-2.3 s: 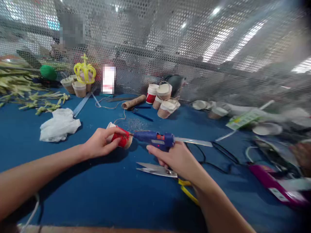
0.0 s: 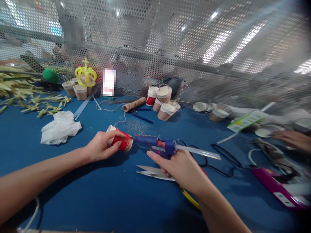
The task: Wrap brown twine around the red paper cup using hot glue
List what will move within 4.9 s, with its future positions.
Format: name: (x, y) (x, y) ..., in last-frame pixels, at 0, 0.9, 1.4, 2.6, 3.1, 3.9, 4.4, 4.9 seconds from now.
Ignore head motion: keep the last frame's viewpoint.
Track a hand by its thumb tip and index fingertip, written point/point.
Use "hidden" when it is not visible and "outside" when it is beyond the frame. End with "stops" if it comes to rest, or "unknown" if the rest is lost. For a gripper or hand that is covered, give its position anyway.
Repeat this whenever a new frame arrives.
red paper cup: (121, 140) (121, 140) (121, 140) (121, 140) (121, 141) (125, 146) (128, 155) (126, 153)
blue hot glue gun: (157, 146) (156, 147) (156, 149) (157, 146) (154, 141) (158, 131) (161, 135) (161, 135)
brown twine strand: (120, 121) (120, 121) (120, 121) (120, 121) (120, 121) (120, 121) (128, 129) (144, 139)
left hand: (120, 143)/(126, 137) (120, 144)/(128, 138) (120, 144)/(128, 139) (120, 145)/(128, 139) (119, 147)/(127, 140) (122, 153)/(130, 147) (123, 166)/(135, 161) (125, 148)/(130, 143)
right hand: (149, 152)/(159, 163) (148, 154)/(162, 166) (149, 154)/(162, 166) (149, 151)/(155, 160) (147, 148)/(156, 160) (158, 132)/(164, 142) (124, 140)/(120, 141) (144, 127)/(143, 131)

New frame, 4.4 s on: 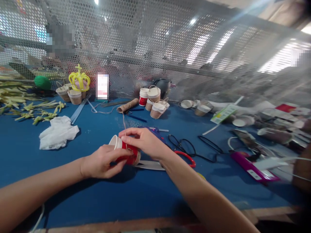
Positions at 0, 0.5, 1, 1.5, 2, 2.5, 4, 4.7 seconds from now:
red paper cup: (126, 151) (125, 150) (125, 152) (125, 152) (124, 151) (119, 138) (124, 134) (123, 130)
brown twine strand: (125, 127) (139, 135) (137, 138) (134, 138) (131, 136) (124, 125) (122, 120) (121, 117)
left hand: (123, 161)/(134, 155) (123, 145)/(127, 140) (124, 148)/(127, 142) (122, 149)/(127, 143) (123, 147)/(127, 140) (119, 136)/(121, 131) (122, 136)/(120, 138) (110, 121)/(110, 128)
right hand: (122, 137)/(118, 139) (139, 125)/(138, 129) (135, 129)/(136, 135) (131, 133)/(132, 140) (129, 136)/(131, 143) (131, 133)/(132, 141) (133, 130)/(136, 135) (133, 131)/(136, 136)

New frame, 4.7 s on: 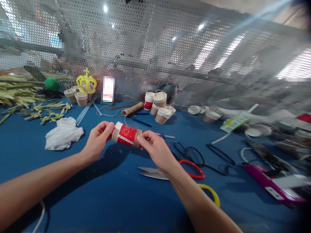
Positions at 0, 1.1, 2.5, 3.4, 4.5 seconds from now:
red paper cup: (127, 135) (121, 142) (121, 145) (122, 144) (127, 149)
brown twine strand: (126, 122) (126, 126) (124, 127) (125, 127) (128, 131)
left hand: (114, 125)/(114, 131) (125, 136)/(128, 137) (121, 135)/(127, 137) (127, 138)/(129, 140) (130, 154)/(131, 155)
right hand: (137, 137)/(140, 142) (135, 144)/(135, 147) (133, 150)/(129, 143) (133, 147)/(133, 147) (137, 135)/(127, 139)

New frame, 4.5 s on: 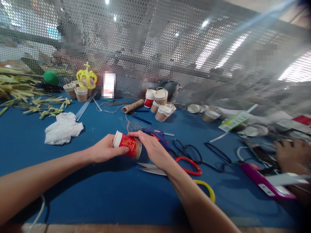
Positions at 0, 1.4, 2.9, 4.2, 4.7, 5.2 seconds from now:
red paper cup: (127, 145) (123, 143) (121, 140) stops
blue hot glue gun: (157, 135) (157, 135) (155, 146) (154, 149) (154, 149) (155, 146)
brown twine strand: (128, 127) (121, 122) stops
left hand: (130, 150)/(131, 151) (127, 137)/(121, 145) (123, 134)/(123, 140) (124, 134)/(124, 141) (124, 134)/(121, 143) (125, 137)/(120, 147)
right hand: (138, 131)/(127, 136) (164, 128)/(165, 129) (150, 152)/(152, 157) (151, 153)/(150, 158) (151, 151)/(148, 155) (159, 153)/(148, 153)

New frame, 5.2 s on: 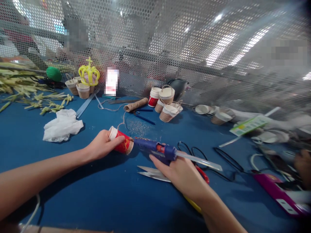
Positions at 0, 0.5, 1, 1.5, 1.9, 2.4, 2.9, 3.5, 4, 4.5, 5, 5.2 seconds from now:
red paper cup: (121, 141) (121, 142) (121, 141) (121, 140) (121, 141) (122, 143) (122, 142) (122, 140) (121, 135) (122, 141) (125, 145) (125, 145)
blue hot glue gun: (157, 149) (158, 148) (157, 149) (154, 154) (157, 151) (157, 146) (159, 147) (158, 152) (165, 128) (154, 130) hidden hidden
brown twine strand: (121, 122) (121, 122) (121, 122) (121, 122) (121, 122) (121, 122) (121, 122) (121, 122) (121, 122) (121, 122) (133, 132) (143, 134)
left hand: (124, 137)/(120, 147) (125, 139)/(121, 148) (125, 137)/(116, 146) (125, 133)/(127, 141) (124, 136)/(120, 146) (125, 143)/(111, 149) (125, 138)/(115, 148) (125, 135)/(122, 143) (123, 133)/(115, 143) (125, 140)/(113, 149) (129, 141)/(122, 149) (129, 139)/(124, 147)
right hand: (161, 157)/(149, 156) (155, 154)/(153, 157) (156, 158)/(151, 160) (153, 158)/(149, 162) (157, 159)/(148, 160) (154, 151)/(156, 161) (154, 157)/(157, 167) (152, 158)/(155, 165) (161, 132)/(164, 139) (154, 129)/(158, 134) (132, 123)/(131, 126) (144, 121)/(142, 123)

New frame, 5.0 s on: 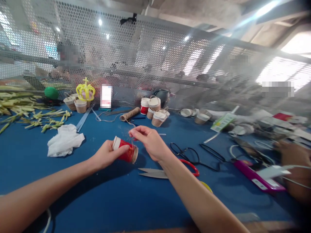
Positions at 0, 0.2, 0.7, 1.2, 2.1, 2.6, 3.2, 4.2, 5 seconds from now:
red paper cup: (125, 150) (126, 150) (127, 153) (127, 153) (120, 141) (121, 143) (123, 139) (121, 142) (121, 143)
brown twine strand: (132, 138) (140, 138) (138, 140) (137, 141) (130, 130) (127, 128) stops
left hand: (129, 146)/(124, 155) (129, 145)/(125, 152) (132, 149)/(125, 157) (131, 151)/(126, 159) (120, 131)/(124, 134) (120, 135)/(125, 135) (127, 144)/(130, 141) (124, 136)/(126, 137) (122, 135)/(124, 145)
right hand: (130, 130)/(129, 133) (139, 128)/(138, 129) (137, 131)/(136, 133) (134, 135)/(134, 139) (138, 133)/(136, 139) (133, 145)/(131, 144) (135, 144)/(135, 144) (133, 146)/(131, 144) (131, 148)/(132, 148)

